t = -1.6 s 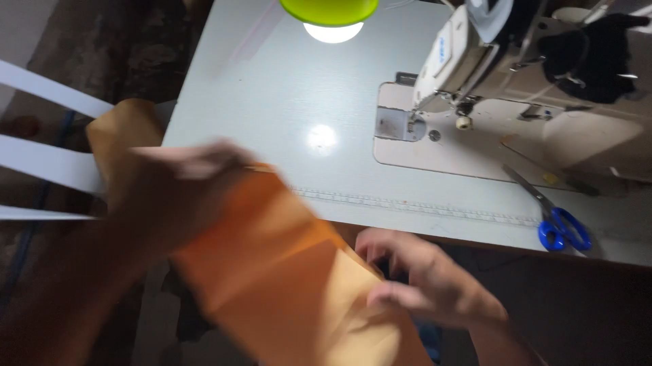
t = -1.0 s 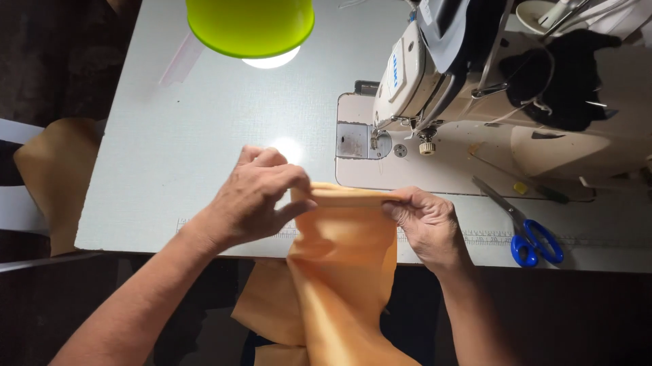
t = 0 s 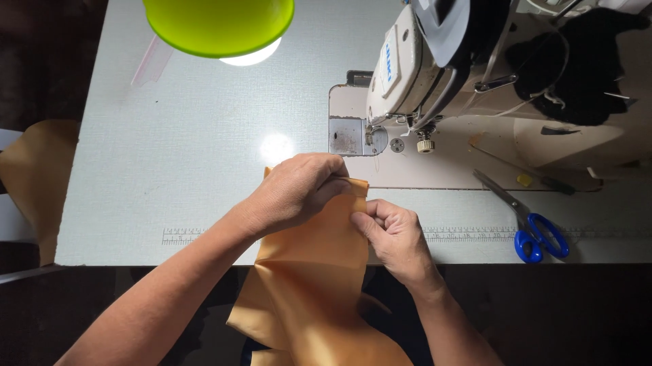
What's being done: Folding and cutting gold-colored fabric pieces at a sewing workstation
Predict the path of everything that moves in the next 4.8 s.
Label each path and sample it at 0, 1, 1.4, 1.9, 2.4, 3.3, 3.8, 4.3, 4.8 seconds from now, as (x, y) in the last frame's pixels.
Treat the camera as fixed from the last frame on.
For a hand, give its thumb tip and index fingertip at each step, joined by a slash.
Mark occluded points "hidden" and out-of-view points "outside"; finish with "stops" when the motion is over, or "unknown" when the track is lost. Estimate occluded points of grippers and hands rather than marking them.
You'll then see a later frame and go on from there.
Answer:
long gold satin sleeve piece: (314, 295) (308, 265) (304, 264) (322, 270) (323, 264) (336, 254) (338, 259) (355, 263) (337, 274)
left hand: (345, 184)/(340, 188) (329, 154)/(328, 149) (321, 158)/(321, 154) (340, 166)/(341, 159) (346, 164)/(348, 159) (368, 188)/(361, 144) (349, 187)/(336, 134) unknown
right hand: (349, 213)/(348, 222) (372, 140)/(373, 135) (390, 123)/(390, 119) (377, 148)/(374, 146) (368, 160)/(363, 160) (366, 116)/(376, 124) (438, 202)/(437, 189) (427, 348)/(416, 313) (386, 332)/(383, 327)

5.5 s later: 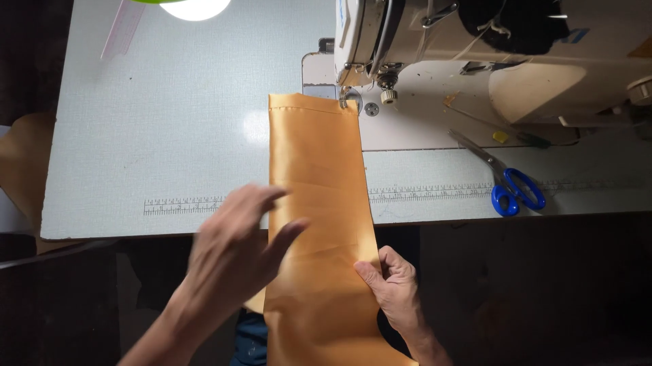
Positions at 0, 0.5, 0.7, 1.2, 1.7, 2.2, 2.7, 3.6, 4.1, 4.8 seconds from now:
long gold satin sleeve piece: (321, 234) (323, 233) (323, 232) (321, 232) (322, 261) (312, 262) (274, 291) (227, 290) stops
left hand: (304, 222)/(285, 199) (342, 171)/(333, 119) (343, 171)/(332, 120) (339, 160)/(332, 120) (339, 203)/(332, 158) (294, 177)/(285, 166) (205, 224)/(190, 213) (140, 217)/(33, 244) (143, 216)/(41, 240) (142, 217)/(44, 232)
right hand: (358, 265)/(378, 280) (359, 265)/(380, 275) (364, 262)/(372, 264) (348, 101)/(361, 109) (342, 142)/(348, 137) (340, 168)/(344, 168) (279, 216)/(282, 218) (225, 216)/(231, 214) (231, 215)/(234, 214) (233, 216)/(235, 216)

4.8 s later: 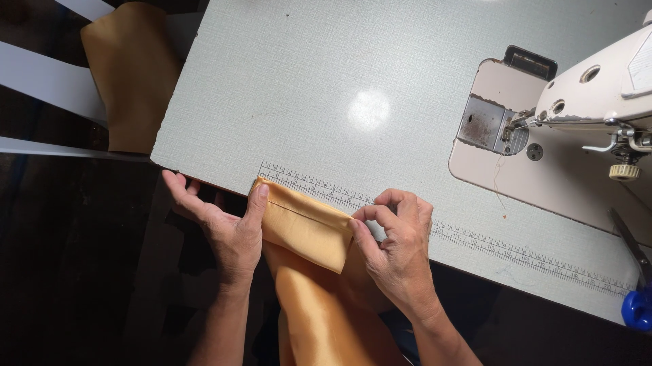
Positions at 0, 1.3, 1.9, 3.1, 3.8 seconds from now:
long gold satin sleeve piece: (318, 290) (404, 281) (413, 273) (440, 245) (445, 239)
left hand: (261, 187)/(166, 170) (460, 245)/(471, 195) (472, 245)/(484, 182) (500, 213)/(510, 153) (506, 206)/(515, 146)
right hand: (353, 222)/(353, 221) (476, 181)/(475, 183) (480, 176)/(480, 176) (535, 150)/(539, 127) (531, 146)/(526, 142)

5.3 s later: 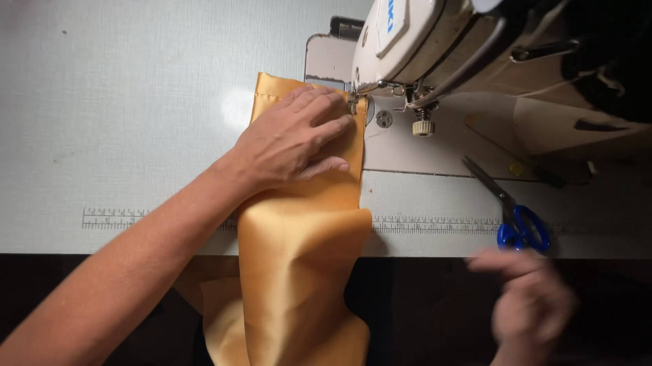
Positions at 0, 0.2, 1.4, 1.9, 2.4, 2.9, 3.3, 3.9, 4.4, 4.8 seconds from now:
long gold satin sleeve piece: (304, 229) (306, 244) (306, 287) (312, 248) (310, 183) (307, 192) (316, 202) (310, 205) (321, 172) (313, 110)
left hand: (349, 174)/(349, 120) (305, 204)/(289, 152) (323, 318)/(321, 273) (344, 313)/(362, 241) (343, 241)/(365, 175) (292, 311)/(220, 261) (260, 332)/(265, 300) (314, 312)/(307, 261) (341, 290)/(360, 229) (338, 227)/(357, 173)
right hand: (499, 273)/(492, 264) (373, 299)/(375, 266) (345, 325)/(348, 339) (349, 314)/(349, 321) (349, 289)/(358, 301) (358, 296)/(360, 314) (357, 309)/(358, 307) (355, 315)/(348, 316) (381, 297)/(378, 272) (410, 284)/(406, 262)

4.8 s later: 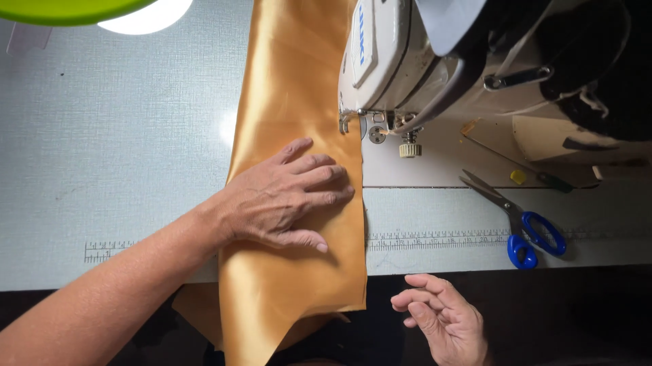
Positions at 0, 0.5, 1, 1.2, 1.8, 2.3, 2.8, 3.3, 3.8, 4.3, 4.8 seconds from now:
long gold satin sleeve piece: (295, 142) (295, 142) (297, 143) (299, 144) (300, 139) (294, 124) (288, 81) (285, 80) (289, 48) (284, 37) (284, 39)
left hand: (331, 254)/(350, 195) (334, 261)/(338, 219) (325, 277)/(337, 264) (328, 273)/(341, 266) (336, 301)/(346, 267) (319, 314)/(343, 249) (309, 251)/(338, 191) (315, 248)/(339, 185) (313, 208)/(338, 149) (311, 186)/(334, 133) (303, 185)/(331, 127)
right hand: (412, 304)/(407, 280) (401, 315)/(395, 294) (375, 322)/(369, 305) (372, 323)/(366, 306) (385, 320)/(379, 303) (428, 291)/(423, 271) (437, 283)/(433, 263) (449, 280)/(444, 262) (548, 234)/(544, 226) (593, 206)/(638, 170) (608, 202)/(622, 170)

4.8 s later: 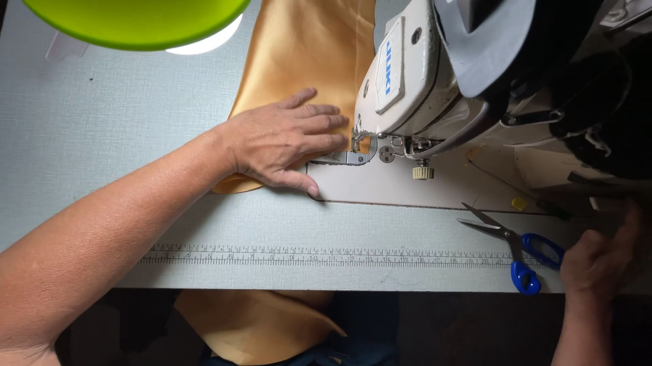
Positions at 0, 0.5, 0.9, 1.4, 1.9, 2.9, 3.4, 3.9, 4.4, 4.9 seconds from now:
long gold satin sleeve piece: (306, 56) (298, 86) stops
hemmed gold satin piece: (257, 323) (257, 323) (257, 323) (253, 362) (245, 330) (229, 271) (244, 295) (106, 288) (125, 201) (137, 209)
left hand: (316, 195)/(344, 140) (44, 312)/outside (147, 323)/(135, 305) outside/(210, 335) unknown
right hand: (605, 229)/(617, 198) (590, 284)/(581, 277) (322, 348)/(318, 319) outside unknown

